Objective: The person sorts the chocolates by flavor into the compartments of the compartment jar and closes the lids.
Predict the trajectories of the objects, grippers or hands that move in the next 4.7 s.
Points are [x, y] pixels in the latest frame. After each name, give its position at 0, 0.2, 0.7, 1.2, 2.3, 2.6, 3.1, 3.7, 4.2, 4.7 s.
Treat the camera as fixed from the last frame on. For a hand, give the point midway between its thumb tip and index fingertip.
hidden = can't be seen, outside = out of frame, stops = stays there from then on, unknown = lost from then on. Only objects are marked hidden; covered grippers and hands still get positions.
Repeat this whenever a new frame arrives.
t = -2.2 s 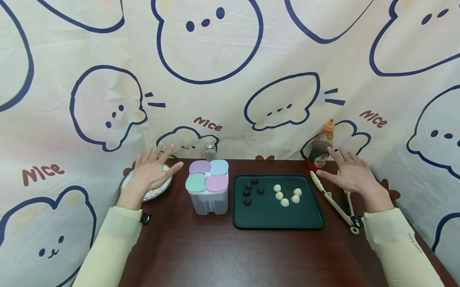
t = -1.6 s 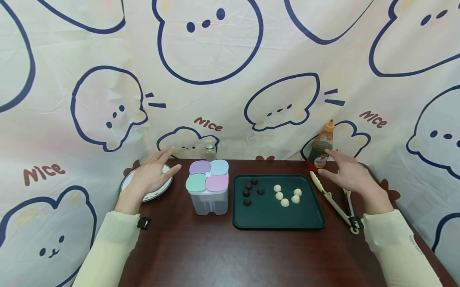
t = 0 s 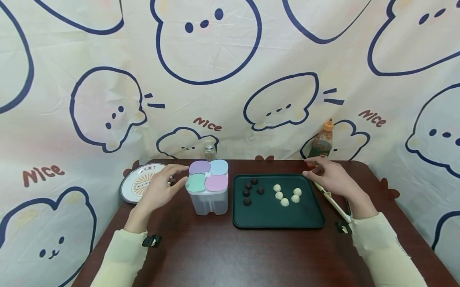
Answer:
left hand: [183, 174] [186, 175] [191, 180] [192, 183] [193, 185] stops
right hand: [300, 167] [296, 168] [286, 170] [274, 174] [249, 180] [243, 181] [234, 183] [224, 185] [219, 186] [218, 185]

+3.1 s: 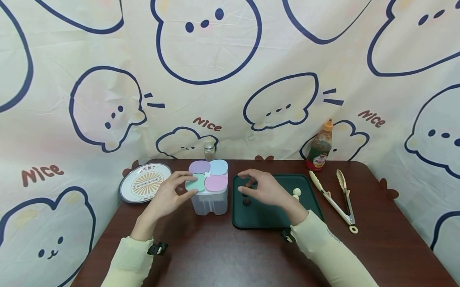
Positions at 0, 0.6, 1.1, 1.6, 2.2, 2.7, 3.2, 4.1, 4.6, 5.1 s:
left hand: [193, 186] [193, 186] [194, 187] [195, 186] [197, 186] [197, 186] [197, 186] [201, 186] [204, 185] [204, 184]
right hand: [234, 183] [224, 185] [219, 186] [217, 185] [217, 186] [217, 186] [217, 186] [218, 183] [219, 183] [228, 180]

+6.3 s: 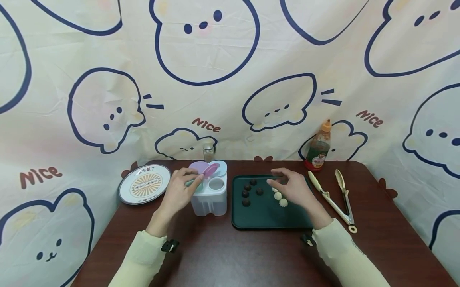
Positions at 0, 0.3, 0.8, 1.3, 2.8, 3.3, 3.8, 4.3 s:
right hand: [265, 176] [276, 175] [294, 176] [312, 177] [337, 196] [337, 200] [338, 200] [340, 196]

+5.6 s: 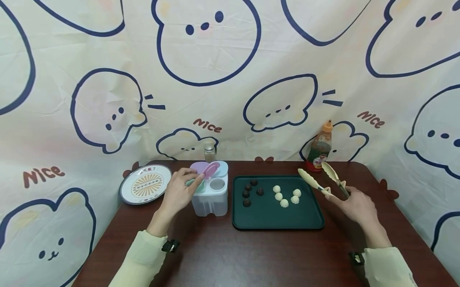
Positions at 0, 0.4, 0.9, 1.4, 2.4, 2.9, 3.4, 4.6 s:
cream and metal tongs: [333, 189] [324, 187] [310, 188] [297, 191] [285, 199] [284, 199] [284, 199] [279, 192]
dark chocolate: [260, 192] [260, 192] [260, 192] [260, 192] [260, 192] [260, 192] [259, 190] [251, 180]
right hand: [333, 192] [322, 189] [307, 190] [295, 195] [284, 203] [283, 203] [283, 203] [279, 196]

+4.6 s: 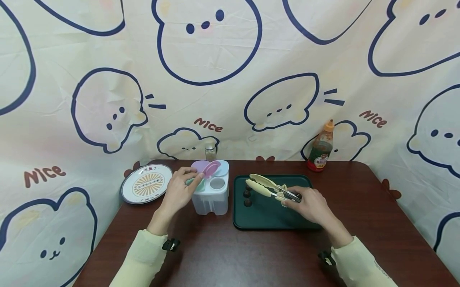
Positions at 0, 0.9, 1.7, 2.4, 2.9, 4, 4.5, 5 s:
cream and metal tongs: [280, 192] [264, 189] [252, 188] [257, 186] [270, 182] [277, 189] stops
dark chocolate: [252, 180] [233, 176] [220, 178] hidden hidden hidden hidden hidden
right hand: [280, 196] [263, 193] [251, 193] [256, 191] [268, 185] [276, 191] stops

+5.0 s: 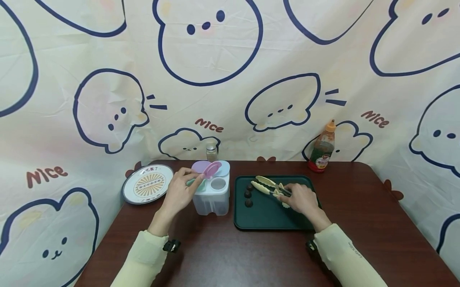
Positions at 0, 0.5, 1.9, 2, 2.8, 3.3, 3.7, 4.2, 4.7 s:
cream and metal tongs: [278, 191] [278, 191] [274, 185] [273, 185] [258, 188] [255, 189] [257, 188] [268, 182] [274, 185]
dark chocolate: [255, 180] [256, 180] [247, 172] [244, 171] [225, 176] [220, 178] hidden hidden hidden
right hand: [277, 192] [278, 192] [274, 189] [273, 189] [258, 192] [254, 194] [256, 193] [267, 186] [272, 188]

